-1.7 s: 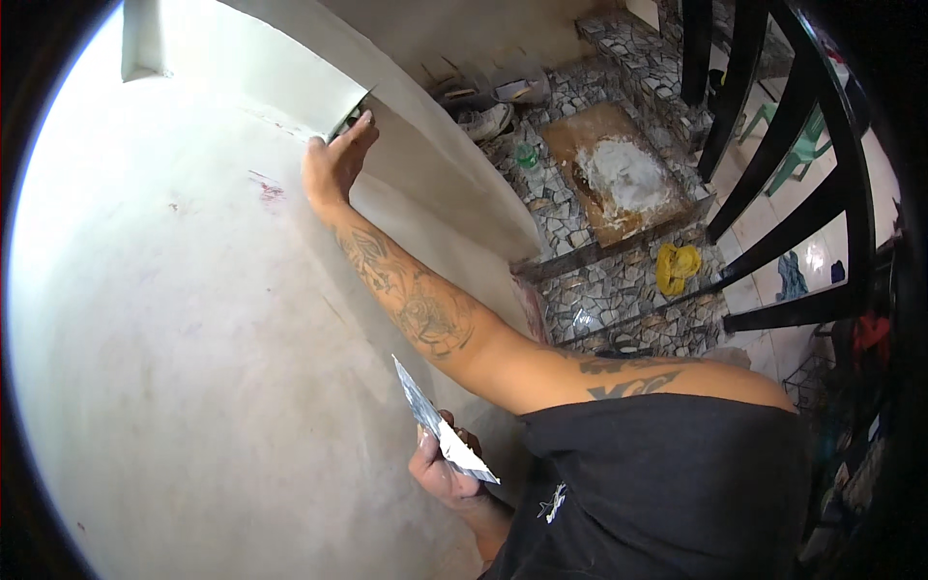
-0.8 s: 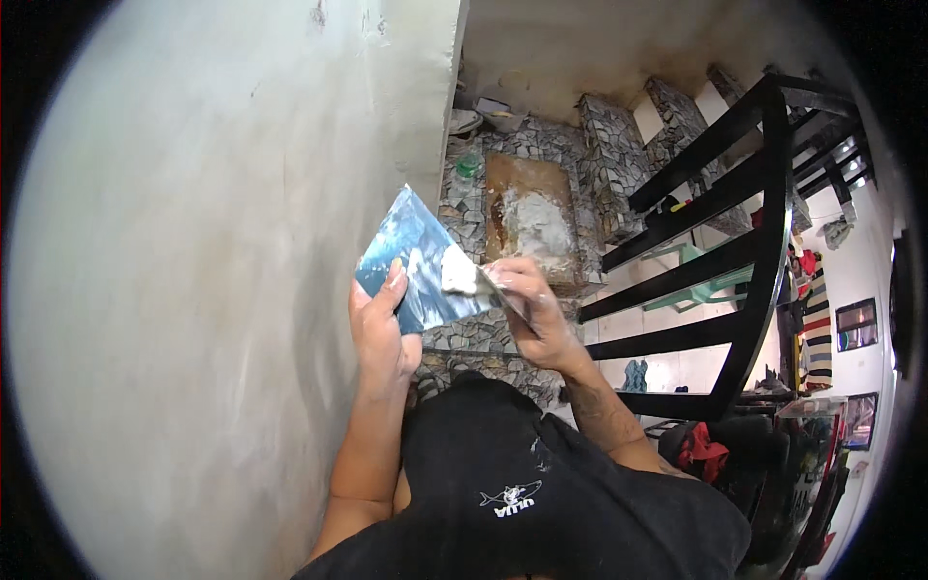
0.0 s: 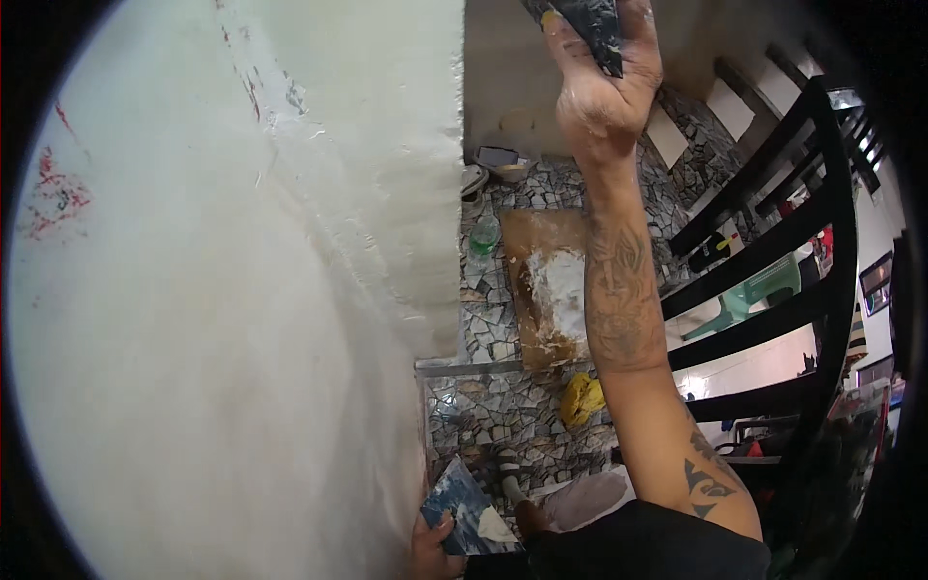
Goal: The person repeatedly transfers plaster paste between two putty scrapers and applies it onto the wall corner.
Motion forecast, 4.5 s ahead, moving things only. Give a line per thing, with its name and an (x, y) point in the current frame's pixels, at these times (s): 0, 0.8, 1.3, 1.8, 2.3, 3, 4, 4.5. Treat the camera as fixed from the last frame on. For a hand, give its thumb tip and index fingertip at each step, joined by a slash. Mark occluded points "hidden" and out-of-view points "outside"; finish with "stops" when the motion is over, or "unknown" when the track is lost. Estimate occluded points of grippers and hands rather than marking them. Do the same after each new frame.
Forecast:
metal putty scraper: (467, 513) (452, 496) (446, 486) (443, 481) (444, 484) (440, 479) (548, 460) (702, 510)
metal putty scraper: (583, 25) (479, 172) (466, 253) (460, 289) (462, 309) (461, 323) (629, 455) hidden
left hand: (447, 524)/(438, 502) (436, 505)/(424, 483) (435, 493)/(430, 479) (428, 486)/(423, 477) (429, 486)/(428, 479) (428, 479)/(431, 479) (530, 469)/(521, 450) (691, 528)/(684, 498)
right hand: (573, 46)/outside (464, 205)/(472, 163) (456, 268)/(458, 249) (449, 301)/(450, 289) (455, 324)/(456, 310) (460, 329)/(459, 322) (633, 481)/(641, 446) (676, 508)/(667, 487)

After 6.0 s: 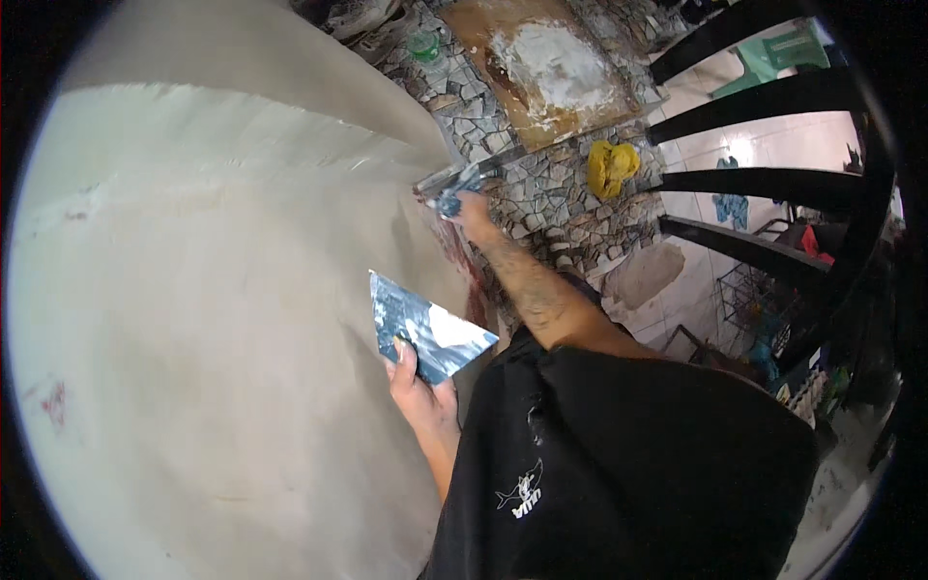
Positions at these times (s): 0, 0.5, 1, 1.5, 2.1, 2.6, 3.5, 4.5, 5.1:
metal putty scraper: (423, 331) (427, 327) (412, 322) (406, 309) (393, 350) (386, 401) (355, 505) outside (338, 521)
metal putty scraper: (448, 187) (424, 171) (412, 159) (410, 143) (382, 129) (357, 129) (295, 118) hidden (439, 517)
left hand: (408, 346)/(397, 324) (403, 340)/(406, 320) (398, 335)/(393, 316) (384, 322)/(389, 304) (366, 362)/(374, 341) (353, 421)/(364, 389) (329, 531)/(322, 491) outside (330, 531)/(307, 509)
right hand: (455, 192)/(450, 190) (416, 178)/(436, 161) (394, 162)/(417, 157) (385, 151)/(411, 141) (351, 146)/(392, 127) (314, 160)/(366, 130) (228, 170)/(321, 119) unknown

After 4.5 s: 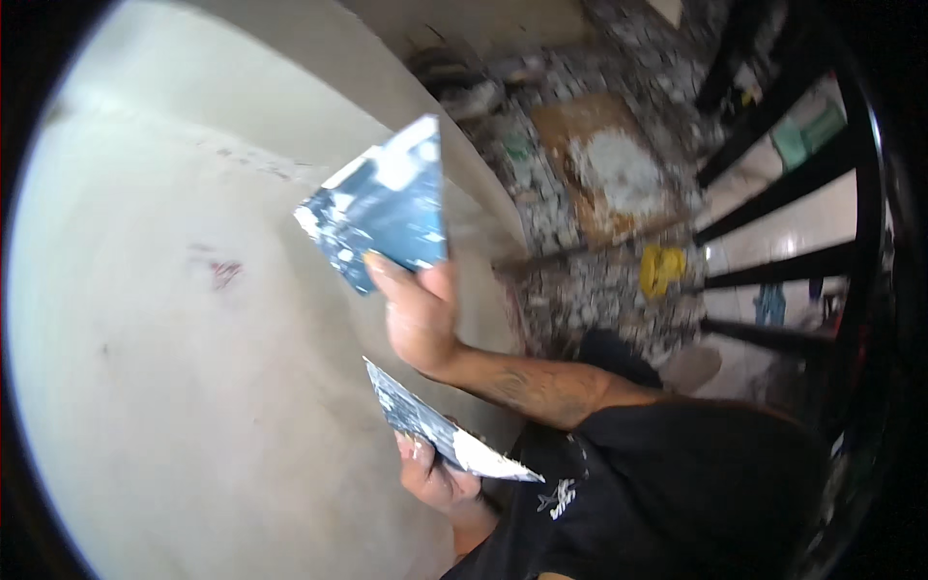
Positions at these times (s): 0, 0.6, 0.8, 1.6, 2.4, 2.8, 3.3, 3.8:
metal putty scraper: (439, 432) (424, 402) (442, 372) (478, 392) (481, 397) (478, 388) (502, 419) (492, 434)
metal putty scraper: (383, 207) (495, 402) (535, 358) (556, 348) (534, 326) (535, 306) (564, 443) (588, 407)
left hand: (403, 444)/(401, 410) (411, 414)/(401, 396) (430, 381)/(424, 362) (462, 400)/(461, 382) (470, 410)/(465, 391) (467, 394)/(464, 381) (495, 421)/(488, 409) (486, 444)/(475, 429)
right hand: (376, 265)/(380, 222) (515, 412)/(489, 408) (535, 351)/(514, 341) (568, 361)/(564, 328) (552, 337)/(540, 317) (542, 325)/(541, 289) (568, 452)/(561, 434) (601, 419)/(578, 408)

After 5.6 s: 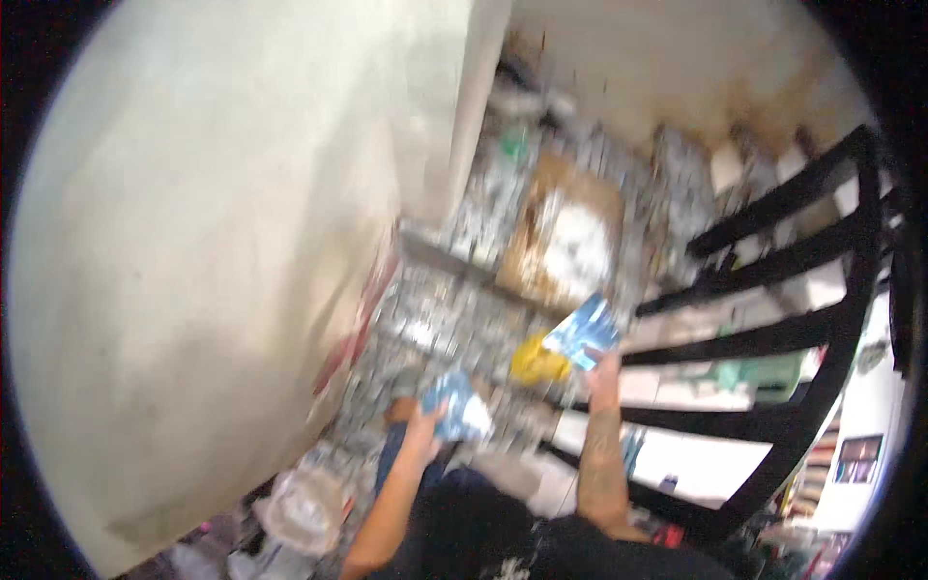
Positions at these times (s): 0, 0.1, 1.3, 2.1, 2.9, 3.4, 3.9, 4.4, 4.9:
metal putty scraper: (455, 407) (463, 405) (442, 384) (446, 373) (582, 374) (487, 435) (350, 176) (450, 114) (349, 173)
metal putty scraper: (584, 332) (568, 278) (372, 48) (537, 351) (622, 405) (622, 414) (720, 252) (731, 276) (580, 154)
left hand: (455, 400)/(451, 385) (454, 407)/(450, 398) (435, 382)/(421, 378) (429, 378)/(427, 361) (553, 395)/(542, 372) (472, 441)/(468, 425) (319, 174)/(336, 152) (423, 85)/(437, 91) (323, 170)/(340, 165)
right hand: (598, 343)/(604, 321) (575, 304)/(578, 263) (356, 64)/(348, 46) (533, 363)/(534, 340) (609, 428)/(600, 401) (632, 415)/(626, 401) (722, 293)/(730, 228) (745, 323)/(732, 267) (602, 183)/(576, 129)

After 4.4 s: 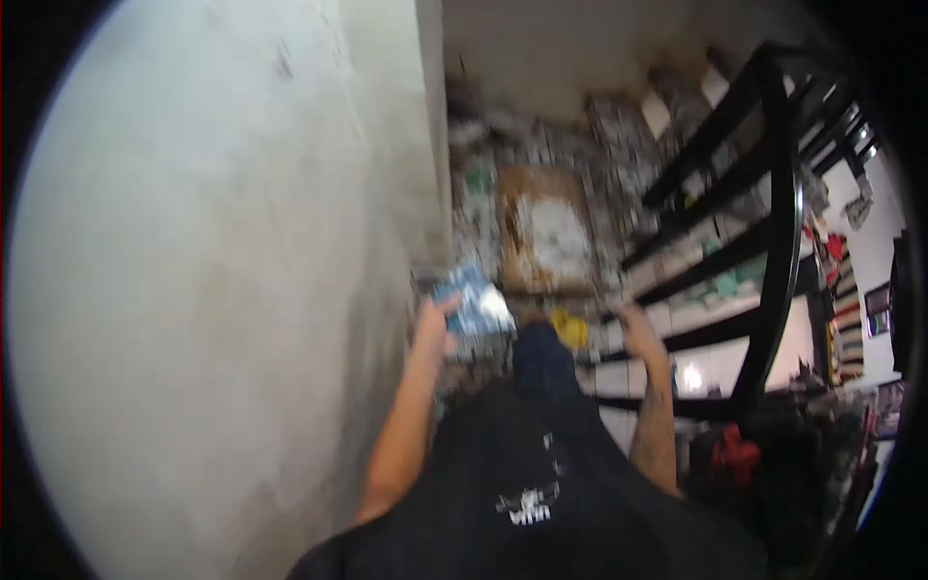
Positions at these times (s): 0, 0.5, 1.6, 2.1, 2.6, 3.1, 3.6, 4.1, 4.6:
metal putty scraper: (473, 303) (438, 335) (479, 296) (454, 339) (420, 273) (414, 325) (409, 305) (409, 293) (420, 301)
metal putty scraper: (615, 310) (527, 295) (532, 256) (598, 248) (527, 226) (541, 305) (488, 290) (508, 281) (513, 291)
left hand: (458, 296)/(461, 288) (429, 339)/(429, 329) (462, 292)/(467, 284) (443, 345)/(453, 336) (405, 278)/(409, 264) (401, 324)/(407, 315) (401, 303)/(400, 292) (402, 297)/(398, 287) (413, 302)/(411, 289)
right hand: (627, 329)/(614, 306) (539, 305)/(522, 281) (546, 272)/(520, 250) (608, 262)/(606, 244) (543, 243)/(547, 212) (552, 310)/(554, 293) (494, 310)/(500, 278) (516, 302)/(519, 270) (518, 306)/(525, 290)

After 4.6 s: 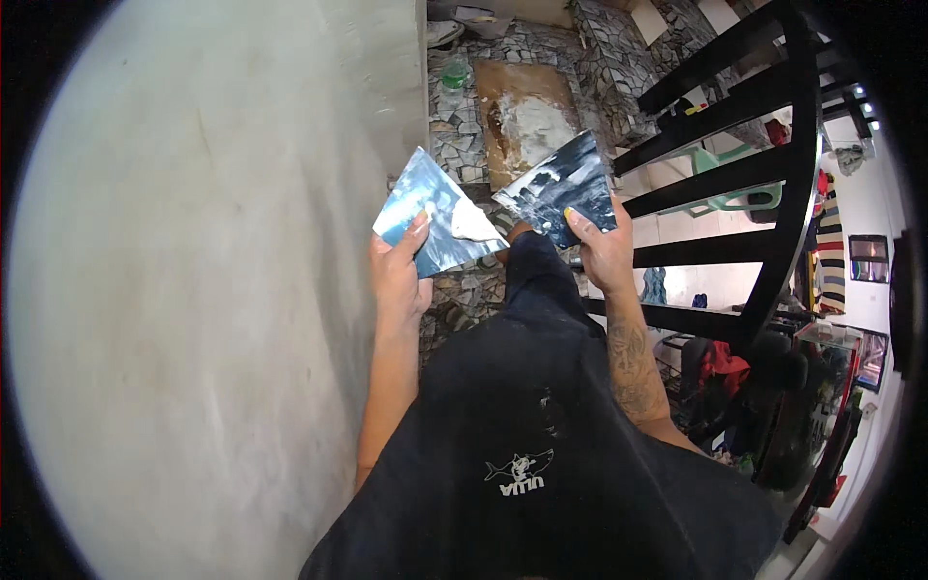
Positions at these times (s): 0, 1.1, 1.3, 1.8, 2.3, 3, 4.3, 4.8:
metal putty scraper: (434, 217) (510, 275) (503, 246) (413, 267) (421, 270) (412, 256) (434, 264) (419, 245)
metal putty scraper: (563, 191) (631, 234) (649, 153) (535, 221) (530, 262) (552, 212) (516, 288) (559, 211)
left hand: (425, 220)/(418, 202) (501, 277)/(509, 243) (492, 252)/(473, 230) (411, 270)/(398, 254) (420, 275)/(397, 260) (409, 265)/(388, 248) (435, 265)/(417, 256) (414, 249)/(395, 235)
right hand: (573, 212)/(576, 189) (652, 245)/(655, 232) (653, 181)/(654, 172) (552, 238)/(549, 226) (544, 273)/(543, 260) (560, 228)/(563, 220) (531, 298)/(499, 275) (564, 252)/(580, 188)

